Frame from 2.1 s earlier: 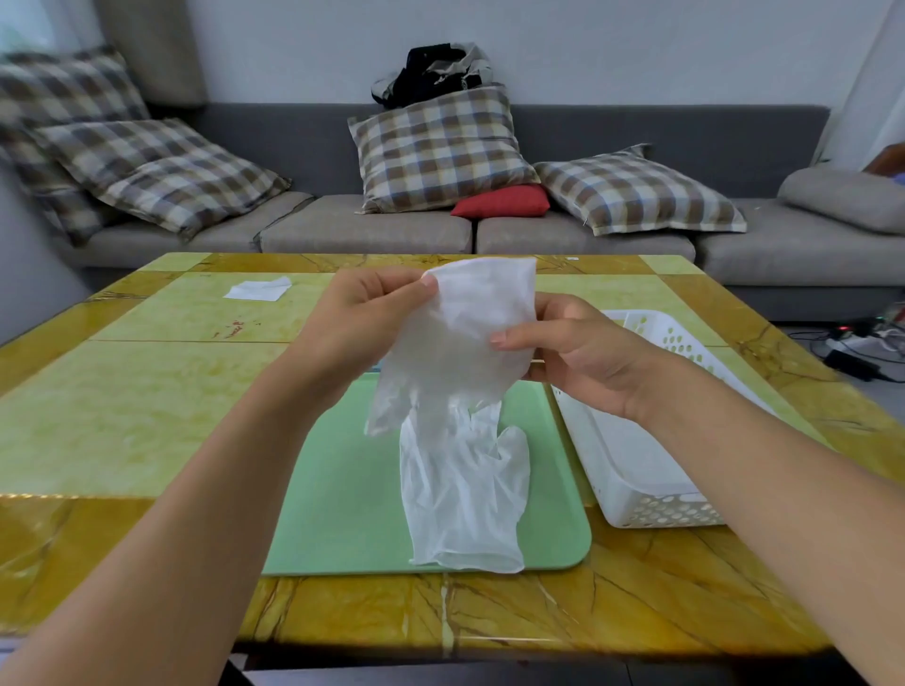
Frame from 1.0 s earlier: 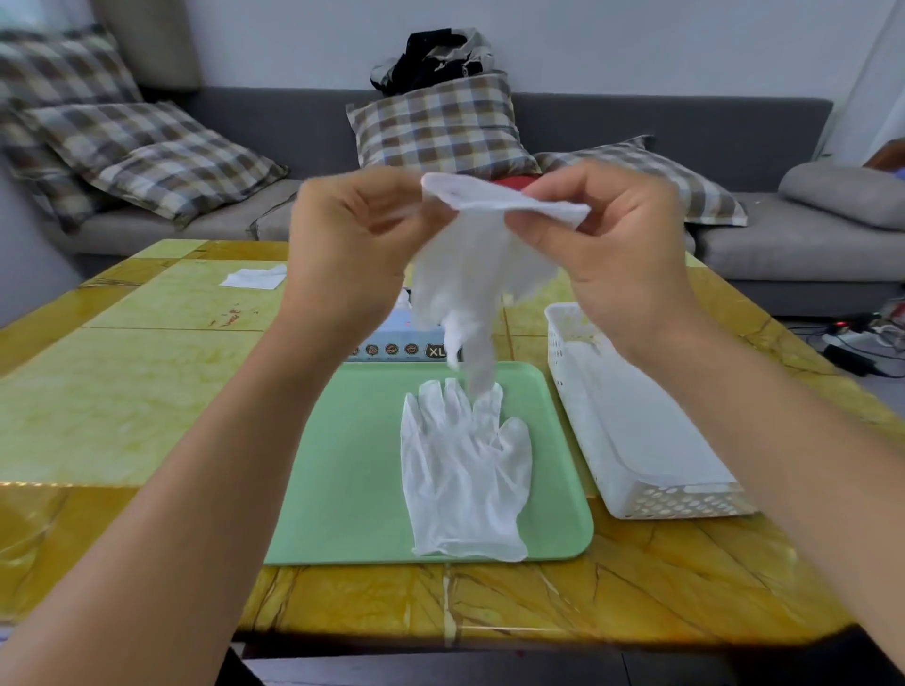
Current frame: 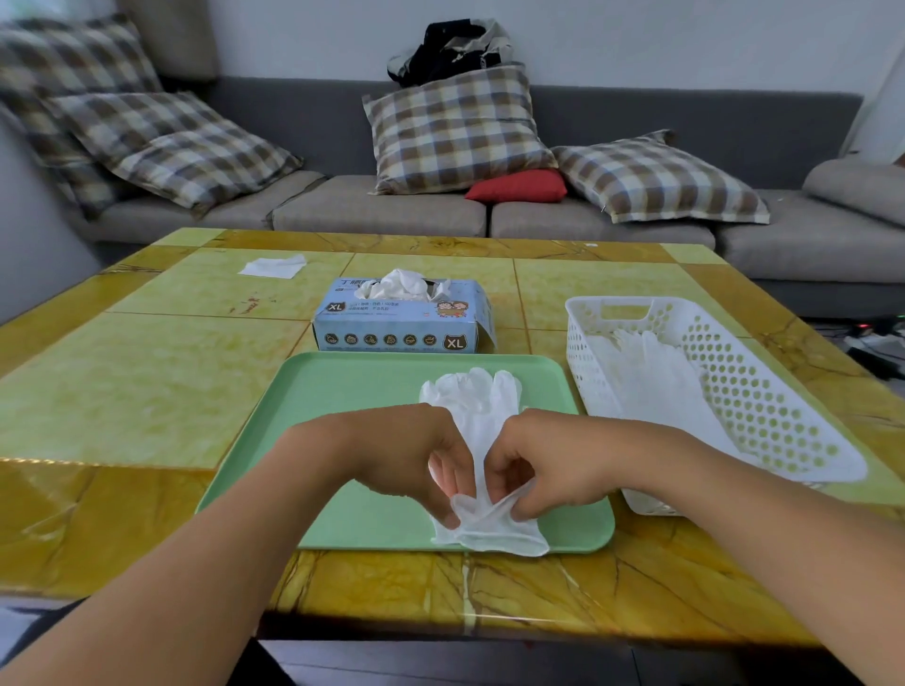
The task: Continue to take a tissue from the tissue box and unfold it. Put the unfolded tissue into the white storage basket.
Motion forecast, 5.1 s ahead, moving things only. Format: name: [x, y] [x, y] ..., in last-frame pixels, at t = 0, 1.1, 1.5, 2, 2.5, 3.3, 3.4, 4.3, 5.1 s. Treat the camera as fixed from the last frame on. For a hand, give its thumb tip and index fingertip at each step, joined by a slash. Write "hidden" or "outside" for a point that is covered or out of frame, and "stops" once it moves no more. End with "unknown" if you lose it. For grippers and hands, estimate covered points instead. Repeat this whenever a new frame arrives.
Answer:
white disposable glove: [479, 446] [488, 455] [482, 446] [503, 408] [487, 397] [728, 313] [709, 281] [688, 400] [671, 424]
white disposable glove: [492, 540] [492, 540] [511, 497] [534, 446] [508, 428] [887, 327] [838, 285] hidden hidden
left hand: [457, 527]/[474, 505] [474, 483]/[469, 453] [467, 601]/[474, 526] [496, 390]/[500, 392] [474, 306]/[467, 334] [760, 194]/[735, 214] [738, 165]/[719, 180] [677, 466]/[673, 445] [674, 385]/[664, 396]
right hand: [512, 511]/[494, 502] [536, 547]/[500, 511] [503, 552]/[513, 533] [533, 387]/[542, 396] [506, 349]/[480, 347] [785, 199]/[748, 199] [764, 177]/[736, 173] [738, 457]/[708, 455] [674, 464]/[644, 395]

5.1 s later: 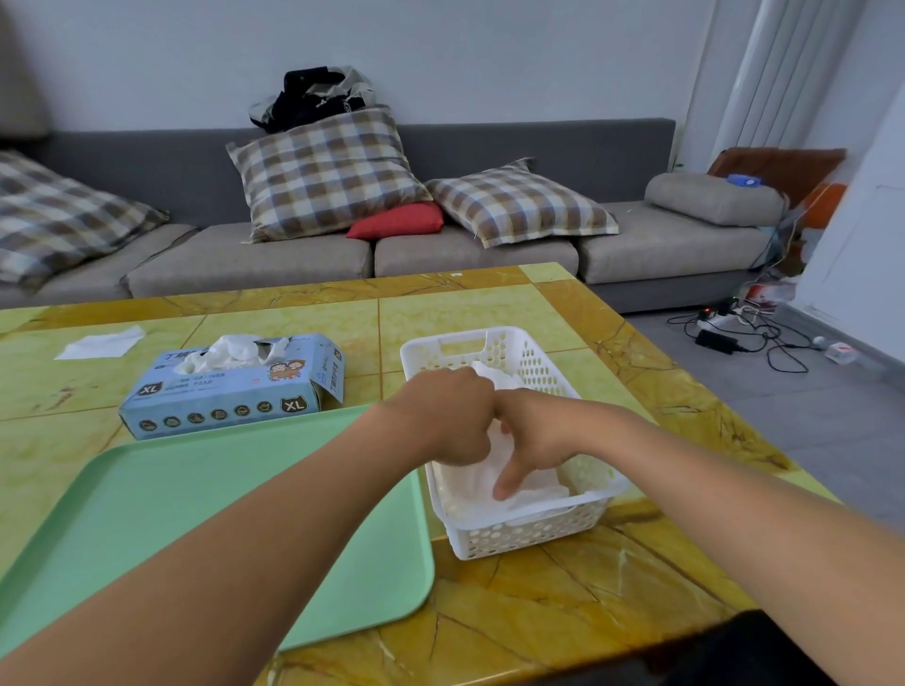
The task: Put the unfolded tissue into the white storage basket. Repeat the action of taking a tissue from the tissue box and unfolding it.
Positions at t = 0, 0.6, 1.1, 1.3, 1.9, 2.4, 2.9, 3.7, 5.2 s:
white disposable glove: [492, 455] [500, 449] [462, 420] stops
blue glove box: [233, 386] [233, 386] [233, 386] [233, 386] [224, 391] [173, 360] [214, 366] [175, 382] [198, 378]
bunch of white gloves: [229, 354] [229, 354] [229, 354] [229, 354] [201, 366] [175, 334] [151, 322] [173, 360] [207, 293]
left hand: [482, 420]/[474, 432] [481, 448]/[460, 418] [369, 385]/[368, 372] [171, 395]/[152, 359] [146, 400]/[138, 408] [100, 342]/[124, 381] [113, 344]/[165, 390] [98, 341]/[156, 388] [110, 356]/[168, 393]
right hand: [492, 498]/[472, 429] [502, 479]/[464, 390] [426, 402]/[412, 358] [216, 378]/[213, 378] [187, 375]/[224, 366] [158, 354]/[191, 347] [172, 316]/[188, 326] [180, 352]/[187, 358] [220, 268]/[244, 251]

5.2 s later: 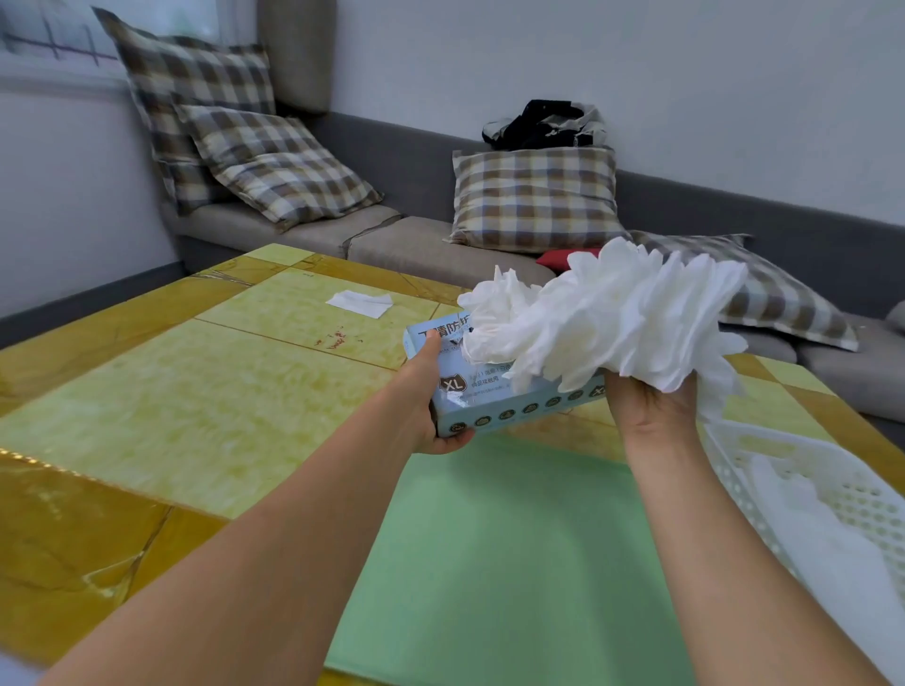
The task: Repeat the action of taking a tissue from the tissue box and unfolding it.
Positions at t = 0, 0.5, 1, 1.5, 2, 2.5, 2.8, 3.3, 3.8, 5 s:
blue glove box: [502, 379] [458, 360] [435, 362] [479, 369] stops
bunch of white gloves: [622, 318] [521, 429] [421, 539] [433, 523] [436, 528] [434, 519] [435, 515] [434, 473] stops
white disposable glove: hidden hidden hidden hidden [462, 430] [529, 409] [593, 386] [832, 581] [813, 580] [675, 615]
left hand: [444, 332]/[471, 384] [407, 329]/[430, 376] [401, 357]/[395, 368] [421, 363]/[414, 391] [444, 506]/[446, 448] [424, 460]/[448, 439] [436, 465]/[458, 393] [566, 470]/[528, 352] [707, 453]/[727, 477] outside/[604, 661]

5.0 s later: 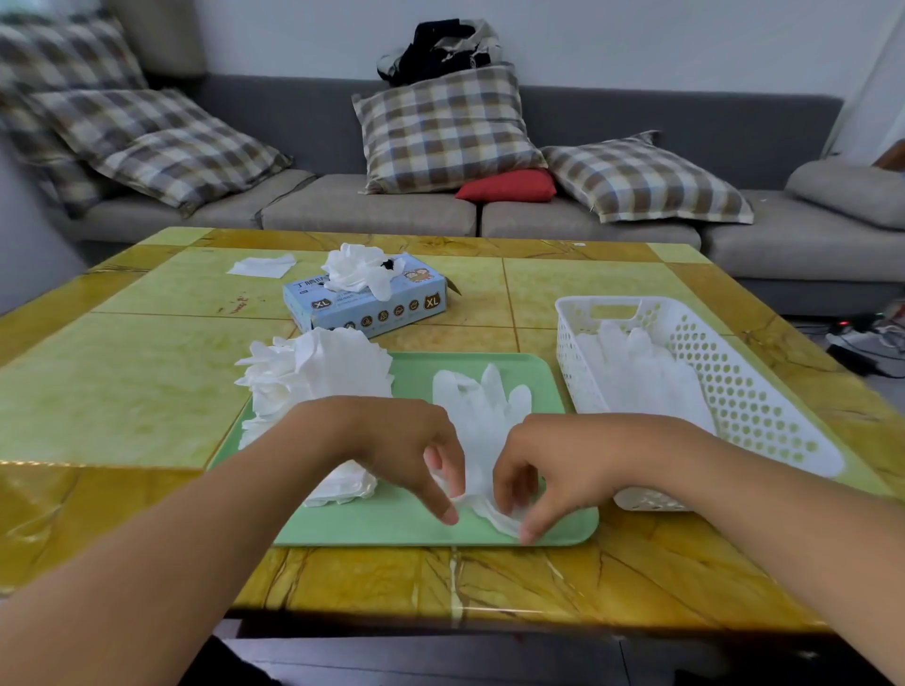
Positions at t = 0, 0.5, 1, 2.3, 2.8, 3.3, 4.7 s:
bunch of white gloves: [317, 389] [317, 389] [317, 389] [320, 434] [317, 386] stops
white disposable glove: [482, 438] [484, 451] [479, 447] [473, 478] stops
white disposable glove: hidden hidden hidden [355, 377] [514, 369] [484, 351] [478, 410]
left hand: [460, 515]/[459, 493] [468, 497]/[470, 509] [461, 489]/[473, 502] [283, 374]/[299, 310] [482, 310]/[478, 277] [476, 306]/[471, 298] [465, 469]/[460, 452]
right hand: [517, 531]/[507, 515] [462, 363]/[482, 360] [489, 363]/[499, 357] [396, 393]/[394, 389] [517, 307]/[474, 310] [521, 300]/[505, 297] [550, 452]/[530, 468]

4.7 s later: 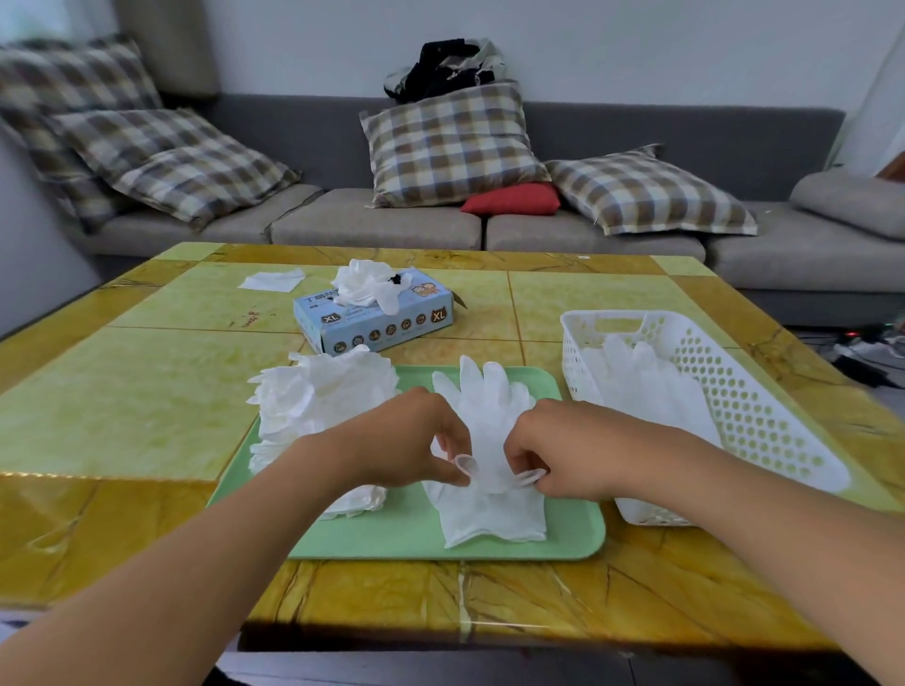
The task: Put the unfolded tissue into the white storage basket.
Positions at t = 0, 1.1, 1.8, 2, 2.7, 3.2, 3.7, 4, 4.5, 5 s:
white disposable glove: [489, 516] [483, 443] [537, 396] [647, 315] [705, 250] [679, 402] hidden hidden hidden hidden
white disposable glove: [485, 424] [478, 429] [542, 364] [657, 283] [714, 226] [683, 380] [711, 429] [690, 441] [667, 428] [659, 430]
left hand: [473, 483]/[468, 466] [493, 515]/[490, 428] [531, 273]/[531, 269] [627, 181]/[635, 196] [695, 158]/[684, 172] [642, 429]/[657, 430] [688, 435]/[665, 453] [647, 444]/[664, 469] [638, 481]/[622, 407] [632, 481]/[609, 412]
right hand: [556, 466]/[537, 482] [509, 459]/[523, 466] [591, 287]/[566, 286] [720, 201]/[677, 206] [748, 174]/[746, 174] [704, 424]/[700, 421] [688, 391]/[666, 411] [647, 414]/[620, 344] [673, 483]/[642, 399] [668, 481]/[622, 343]

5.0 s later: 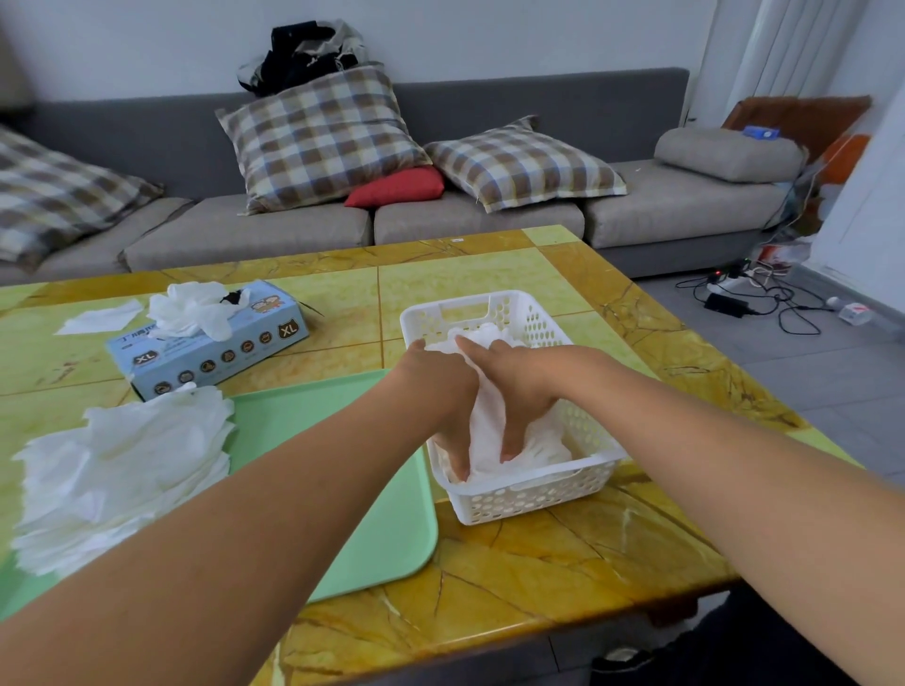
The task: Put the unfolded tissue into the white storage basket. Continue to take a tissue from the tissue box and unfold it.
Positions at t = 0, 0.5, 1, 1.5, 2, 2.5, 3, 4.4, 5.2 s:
bunch of white gloves: [120, 474] [120, 474] [113, 516] [98, 516] [106, 514] [126, 518] outside stops
white disposable glove: [489, 417] [442, 418] stops
white disposable glove: hidden hidden hidden [154, 492] [179, 477] [200, 411] [278, 419] [258, 320] [308, 490]
left hand: [472, 474]/[454, 404] [392, 365]/[401, 350] [131, 480]/[106, 413] [117, 516]/[131, 411] [101, 503]/[139, 411] [155, 494]/[131, 397] [251, 405]/[261, 359] [193, 285]/[218, 278] [277, 569]/[297, 542]
right hand: [509, 464]/[459, 331] [426, 420]/[403, 345] [90, 525]/[133, 454] [201, 498]/[198, 502] [235, 490]/[227, 466] [219, 388]/[218, 390] [258, 364]/[238, 370] [275, 280]/[263, 264] [341, 550]/[377, 544]

